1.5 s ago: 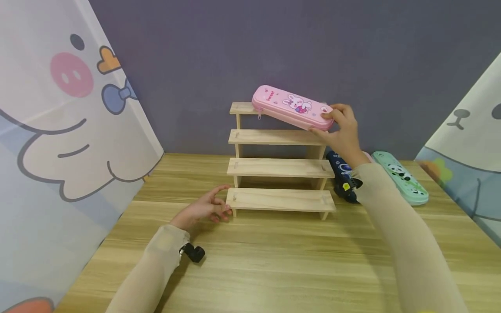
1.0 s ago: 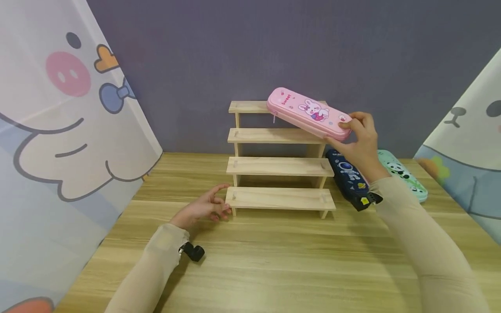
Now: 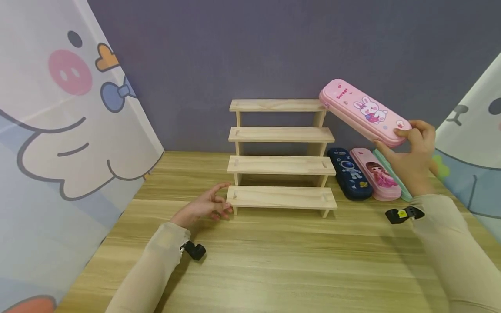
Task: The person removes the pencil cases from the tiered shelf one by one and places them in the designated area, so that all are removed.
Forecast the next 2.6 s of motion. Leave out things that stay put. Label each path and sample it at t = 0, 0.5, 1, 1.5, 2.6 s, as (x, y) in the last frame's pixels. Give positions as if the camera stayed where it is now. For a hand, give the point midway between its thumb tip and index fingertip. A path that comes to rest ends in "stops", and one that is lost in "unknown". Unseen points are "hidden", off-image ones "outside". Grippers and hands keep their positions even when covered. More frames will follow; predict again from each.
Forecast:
pink bunny pencil case: (365, 111) (392, 117) (416, 128) (429, 140) (430, 168)
right hand: (393, 135) (418, 139) (442, 149) (450, 163) (452, 188)

